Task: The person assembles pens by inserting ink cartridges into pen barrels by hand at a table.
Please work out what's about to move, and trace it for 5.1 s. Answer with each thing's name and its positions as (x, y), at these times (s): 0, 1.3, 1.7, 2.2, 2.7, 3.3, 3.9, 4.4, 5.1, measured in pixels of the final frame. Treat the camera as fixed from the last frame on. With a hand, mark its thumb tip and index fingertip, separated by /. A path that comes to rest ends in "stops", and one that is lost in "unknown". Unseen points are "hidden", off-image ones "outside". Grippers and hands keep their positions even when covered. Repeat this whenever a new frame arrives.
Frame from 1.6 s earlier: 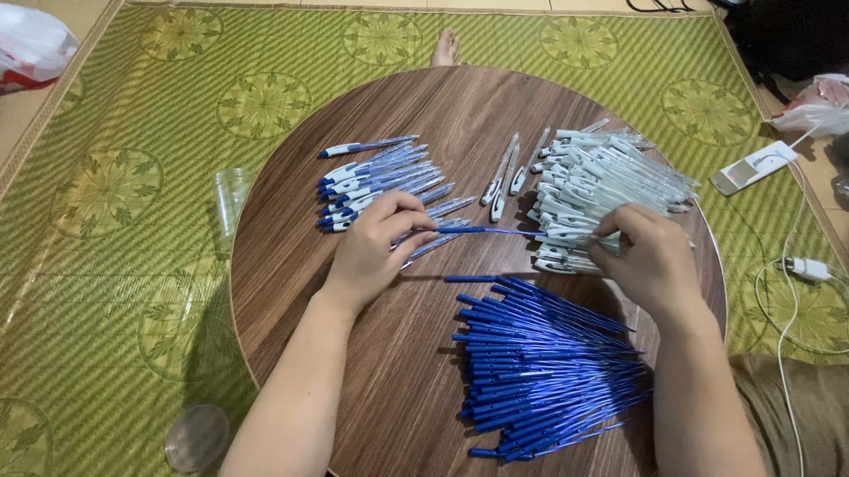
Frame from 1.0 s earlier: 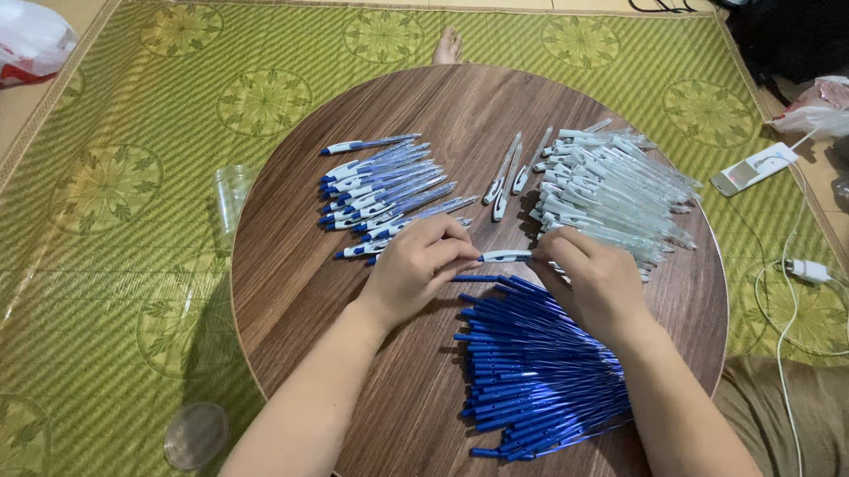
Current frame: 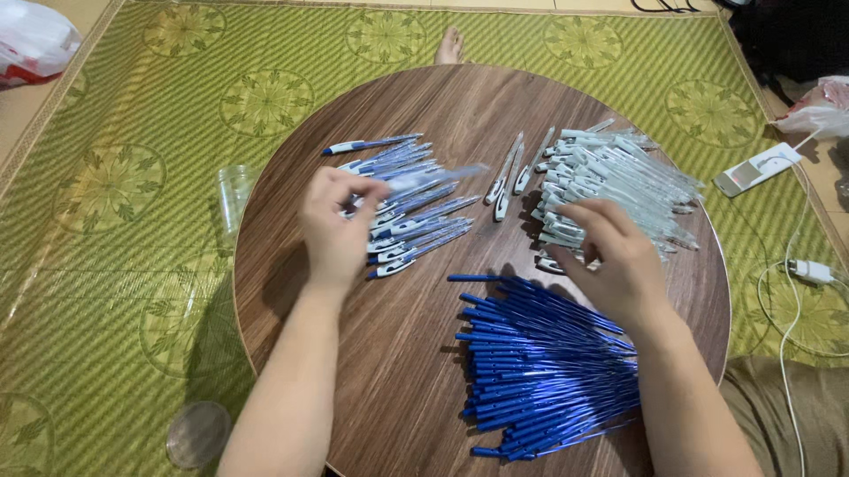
blue ink cartridge: hidden hidden hidden (532, 258) (500, 210) (506, 217) (521, 243) (533, 254) (532, 256)
clear pen barrel with white clip: hidden (593, 276) (604, 263) (620, 245) (636, 211) (629, 215) (574, 235) (538, 253) (537, 255)
left hand: (387, 185)/(384, 188) (506, 296)/(500, 287) (508, 307)/(499, 301) (477, 260)/(472, 260) (427, 226)/(438, 219) (431, 230)/(441, 224) (458, 244)/(470, 237) (495, 276)/(494, 266) (498, 275)/(487, 259)
right hand: (556, 246)/(559, 208) (579, 284)/(575, 273) (587, 270)/(578, 265) (596, 245)/(595, 239) (622, 213)/(628, 208) (616, 216)/(621, 213) (574, 233)/(563, 226) (544, 248)/(532, 255) (538, 243)/(532, 257)

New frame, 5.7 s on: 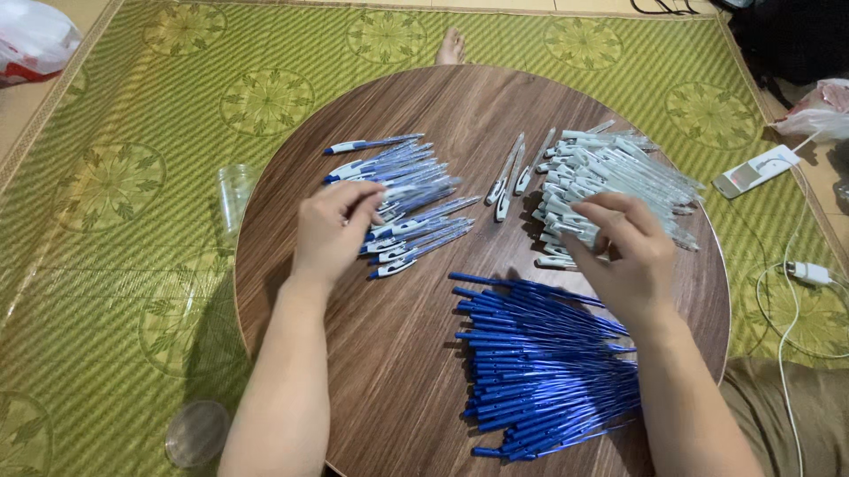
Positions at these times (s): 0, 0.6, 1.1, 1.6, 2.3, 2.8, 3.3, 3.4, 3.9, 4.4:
blue ink cartridge: (415, 193) (398, 220) (389, 227) stops
clear pen barrel with white clip: (418, 193) (400, 220) (391, 227) stops
clear pen barrel with white clip: (581, 265) (581, 265) (587, 274) (547, 289) hidden hidden (564, 286) stops
left hand: (381, 199)/(387, 195) (412, 221)/(413, 211) (509, 292)/(510, 276) (465, 278)/(492, 271) (502, 294)/(501, 280) (505, 291)/(500, 281) (495, 286)/(491, 276) (497, 285)/(492, 275) (493, 283)/(490, 275) (491, 282)/(484, 275)
right hand: (571, 230)/(574, 207) (585, 264)/(575, 252) (575, 282)/(575, 273) (596, 263)/(596, 257) (589, 280)/(589, 278) (582, 284)/(579, 272) (565, 303)/(563, 295) (562, 305)/(555, 296) (561, 300)/(563, 294) (566, 303)/(563, 302)

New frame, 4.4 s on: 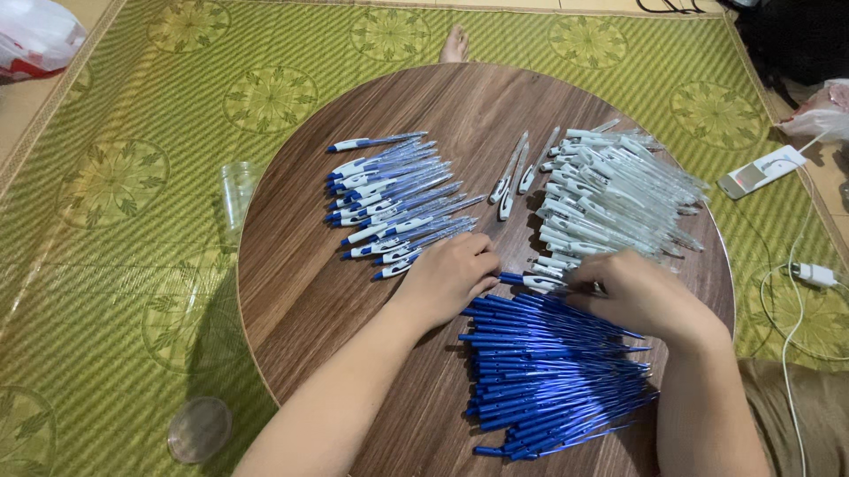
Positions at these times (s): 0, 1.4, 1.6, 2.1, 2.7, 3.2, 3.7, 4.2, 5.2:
blue ink cartridge: hidden (547, 276) (549, 274) (551, 283) (499, 277) (530, 269) (545, 275) stops
left hand: (493, 281)/(486, 274) (490, 271)/(486, 264) (489, 266)/(487, 262) (494, 274)/(489, 268) (480, 297)/(493, 255) (472, 267)/(464, 261) (498, 275)/(499, 267) (500, 276)/(504, 267) (515, 292)/(525, 266)
right hand: (568, 301)/(565, 301) (570, 286)/(570, 290) (564, 286)/(577, 295) (557, 289)/(567, 295) (545, 287)/(553, 283) (550, 278)/(567, 284) (555, 277)/(551, 274) (552, 282)/(547, 277) (552, 286)/(569, 287)

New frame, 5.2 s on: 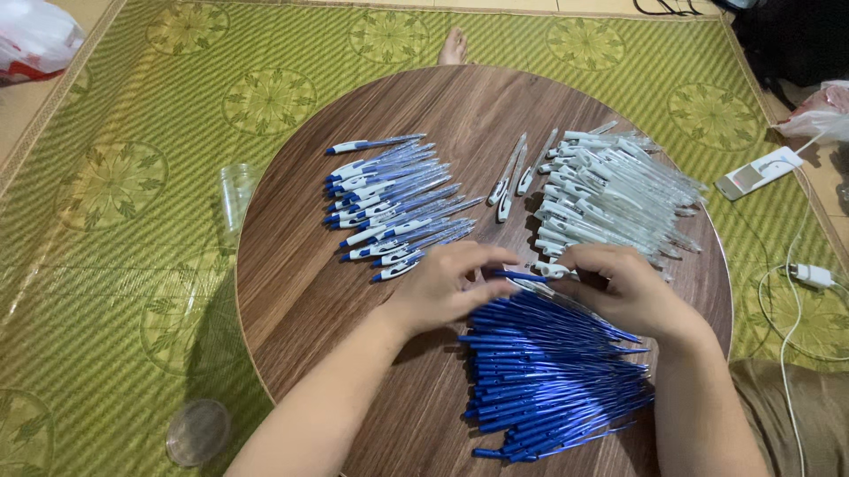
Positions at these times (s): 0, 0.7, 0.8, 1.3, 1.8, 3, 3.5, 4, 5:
blue ink cartridge: (547, 281) (526, 231) (517, 225) (458, 245) (476, 268) (476, 240) (481, 244) (506, 251) (547, 236)
clear pen barrel with white clip: (584, 276) (657, 208) (661, 211) (631, 224) (629, 227) (601, 229) (587, 235) (566, 240) (587, 234)
left hand: (513, 293)/(522, 267) (454, 220)/(457, 216) (445, 213)/(449, 209) (450, 226)/(453, 209) (470, 256)/(463, 255) (449, 247)/(454, 248) (454, 249)/(463, 248) (506, 288)/(490, 256) (488, 241)/(490, 235)
right hand: (550, 287)/(566, 289) (640, 200)/(643, 193) (643, 203)/(643, 187) (612, 222)/(598, 204) (605, 226)/(594, 214) (587, 233)/(580, 223) (581, 239)/(569, 230) (563, 242)/(552, 238) (560, 241)/(552, 222)

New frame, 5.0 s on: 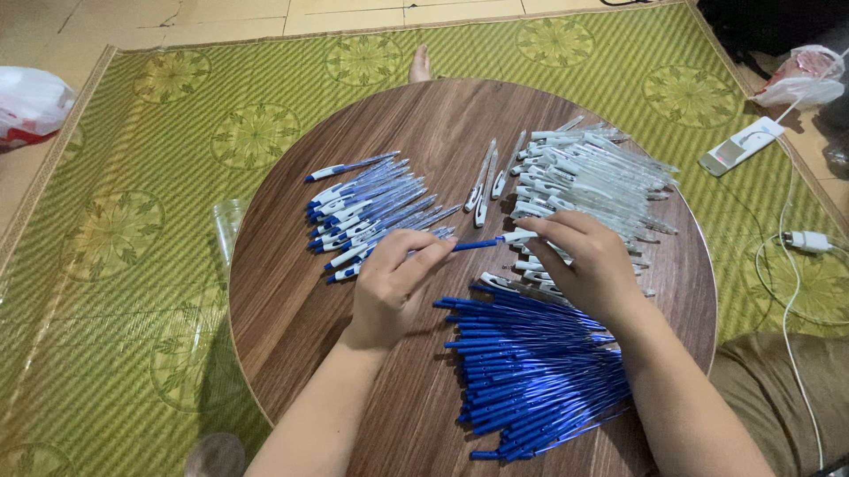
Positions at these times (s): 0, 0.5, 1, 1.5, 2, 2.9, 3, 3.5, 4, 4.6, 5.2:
blue ink cartridge: (507, 240) (501, 242) (510, 242) (509, 250) (514, 261) (512, 259) (512, 258) (516, 260) (507, 262) (360, 188) hidden
clear pen barrel with white clip: (554, 232) (553, 232) (545, 236) (531, 246) (521, 260) (517, 259) (517, 258) (521, 260) (511, 262) (362, 186) hidden
left hand: (453, 251)/(453, 245) (451, 251)/(454, 246) (454, 253)/(457, 249) (462, 263)/(467, 249) (483, 275)/(474, 265) (466, 255)/(453, 287) (464, 257)/(451, 293) (470, 253)/(448, 290) (455, 242)/(451, 287) (318, 203)/(330, 234) (460, 270)/(459, 265)
right hand: (531, 241)/(519, 224) (531, 241)/(519, 225) (531, 241)/(522, 229) (523, 247)/(514, 239) (520, 252)/(502, 248) (512, 260)/(499, 248) (512, 259)/(501, 250) (507, 261)/(502, 254) (503, 266)/(497, 253) (535, 241)/(529, 226) (561, 275)/(549, 266)

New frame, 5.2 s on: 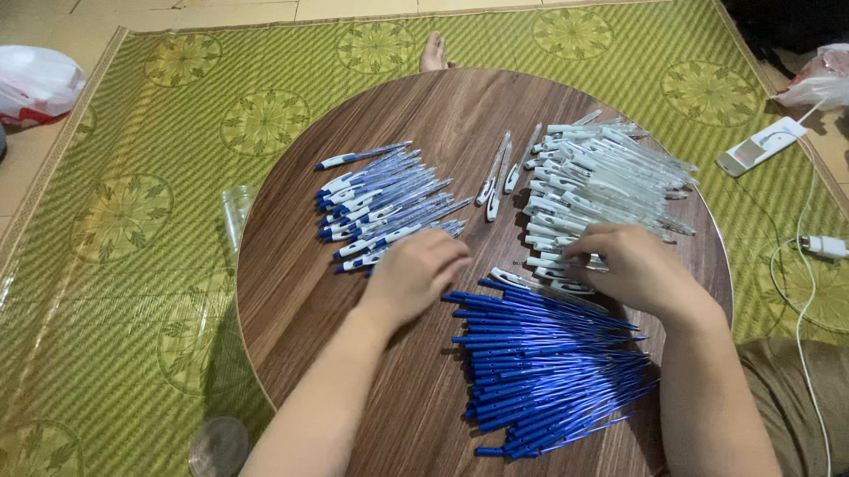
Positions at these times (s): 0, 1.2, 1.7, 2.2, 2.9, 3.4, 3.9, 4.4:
blue ink cartridge: (537, 298) (544, 299) (543, 291) (528, 249) (505, 205) (513, 238) (527, 269) (526, 266)
clear pen barrel with white clip: (584, 265) (570, 265) (610, 204) (638, 191) (622, 212) (572, 239) (533, 270) (532, 266)
left hand: (470, 264)/(469, 259) (487, 279)/(484, 276) (486, 279)/(488, 276) (464, 251)/(466, 245) (433, 223)/(432, 219) (450, 243)/(453, 239) (486, 269)/(487, 274) (486, 272)/(475, 269)
right hand: (572, 272)/(560, 263) (551, 270)/(556, 264) (597, 206)/(607, 202) (624, 194)/(630, 185) (597, 205)/(597, 196) (568, 230)/(554, 230) (523, 270)/(505, 260) (523, 274)/(517, 239)

